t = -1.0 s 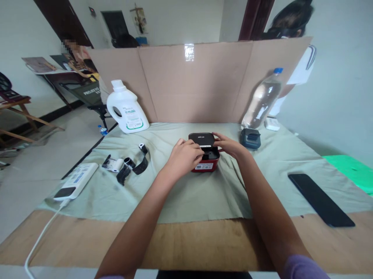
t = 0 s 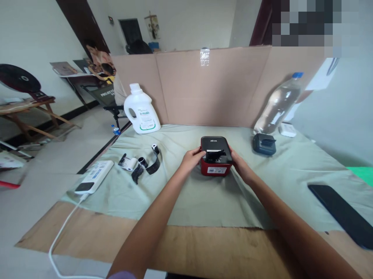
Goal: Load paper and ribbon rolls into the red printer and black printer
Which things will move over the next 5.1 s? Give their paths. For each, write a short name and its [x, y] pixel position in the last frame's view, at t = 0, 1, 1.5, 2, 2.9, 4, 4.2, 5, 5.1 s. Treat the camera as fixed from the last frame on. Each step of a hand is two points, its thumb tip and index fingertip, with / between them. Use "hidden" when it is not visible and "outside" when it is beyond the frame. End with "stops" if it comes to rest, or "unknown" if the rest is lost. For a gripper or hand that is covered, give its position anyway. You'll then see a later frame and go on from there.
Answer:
red printer with black lid: [215, 157] [146, 129] [148, 132] [151, 134] stops
small black printer: [264, 144] [264, 144] [264, 144] [264, 144] [248, 146] [213, 165] stops
left hand: [205, 152]/[205, 148] [137, 123]/[138, 124] [141, 124]/[141, 124] [138, 127]/[138, 121] [227, 191]/[227, 177] [203, 166]/[207, 161] [200, 167]/[206, 162] [209, 168]/[206, 164] [209, 168]/[207, 163]
right hand: [226, 154]/[223, 144] [146, 133]/[154, 114] [148, 138]/[157, 119] [166, 143]/[168, 129] [240, 153]/[256, 144] [207, 174]/[222, 158] [206, 176]/[221, 160] [225, 165]/[221, 154] [224, 160]/[218, 151]

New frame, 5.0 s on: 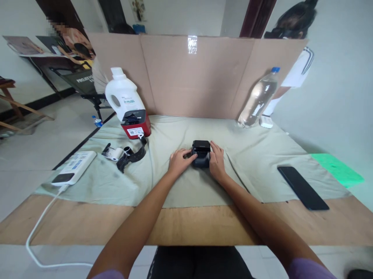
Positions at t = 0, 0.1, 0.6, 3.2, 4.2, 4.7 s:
black roll with long trailing strip: [143, 143] [143, 143] [143, 143] [193, 140] [199, 148] [202, 153]
left hand: [196, 155]/[194, 152] [196, 155]/[194, 152] [196, 155]/[194, 151] [194, 156]/[192, 151] [195, 159]/[200, 151] [196, 158]/[201, 156]
right hand: [210, 152]/[207, 143] [210, 147]/[205, 140] [206, 139]/[203, 138] [193, 135]/[190, 126] [203, 145]/[195, 141] [205, 135]/[201, 131]

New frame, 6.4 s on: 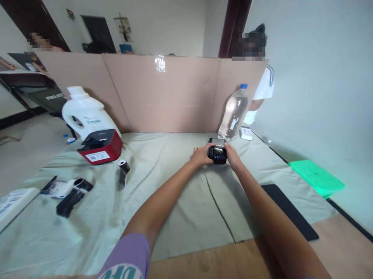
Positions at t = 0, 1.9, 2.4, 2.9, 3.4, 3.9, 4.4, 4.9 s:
red printer with black lid: [101, 147] [128, 134] [160, 173] [160, 174] [160, 173] [159, 176] [160, 175] [155, 177]
left hand: [215, 161]/[215, 145] [113, 136]/[117, 129] [149, 182]/[147, 168] [149, 183]/[146, 169] [150, 181]/[148, 173] [152, 178]/[147, 177] stops
right hand: [224, 141]/[222, 139] [124, 149]/[149, 118] [160, 190]/[177, 157] [160, 190]/[178, 158] [160, 190]/[177, 159] [163, 185]/[178, 156] [169, 152]/[166, 153] [164, 162]/[159, 162]

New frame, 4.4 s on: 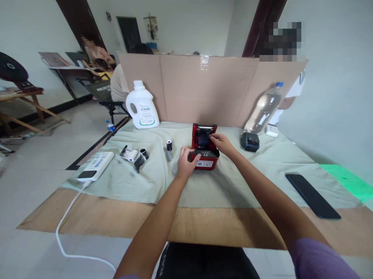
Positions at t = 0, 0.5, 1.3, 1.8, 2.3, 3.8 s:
black roll with white core: hidden [201, 148] [193, 146] [189, 145] [188, 140] [187, 142]
left hand: [199, 154]/[195, 152] [198, 155]/[195, 152] [184, 145]/[183, 141] [186, 145]/[179, 136] [185, 146]/[177, 135] [184, 146]/[183, 141]
right hand: [210, 137]/[206, 138] [205, 144]/[200, 145] [195, 142]/[190, 140] [195, 142]/[186, 135] [193, 141]/[186, 131] [191, 144]/[188, 137]

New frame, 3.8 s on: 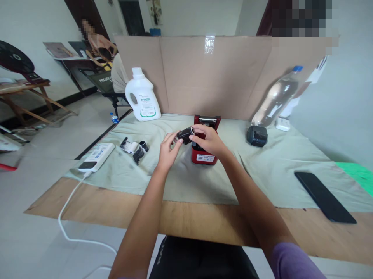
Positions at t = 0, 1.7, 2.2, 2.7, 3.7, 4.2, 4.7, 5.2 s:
black roll with white core: [185, 135] [153, 128] [156, 134] stops
black ribbon roll with hollow core: [143, 147] [143, 147] [143, 147] [168, 130] [205, 129] [209, 139] [208, 145] hidden
left hand: [183, 140]/[182, 134] [157, 134]/[153, 128] [151, 138]/[143, 134] [166, 125]/[165, 126] [201, 138]/[201, 131] [203, 144]/[206, 142] stops
right hand: [190, 137]/[187, 130] [196, 129]/[199, 127] [201, 125]/[206, 122] [205, 123]/[204, 125] [212, 133]/[210, 118] unknown

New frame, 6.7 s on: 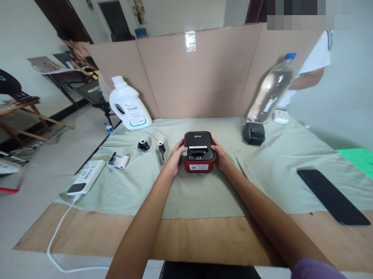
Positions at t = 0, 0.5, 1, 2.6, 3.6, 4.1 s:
red printer with black lid: [199, 152] [199, 153] [198, 153] [134, 128] [141, 133] [141, 133]
small black printer: [254, 133] [254, 133] [254, 133] [254, 133] [226, 142] [209, 158]
black roll with white core: [143, 146] [143, 144] hidden [141, 153] stops
right hand: [210, 146]/[204, 135] [210, 145]/[206, 135] [210, 145]/[206, 135] [139, 137]/[142, 124] [221, 152]/[237, 132] [205, 165]/[220, 143]

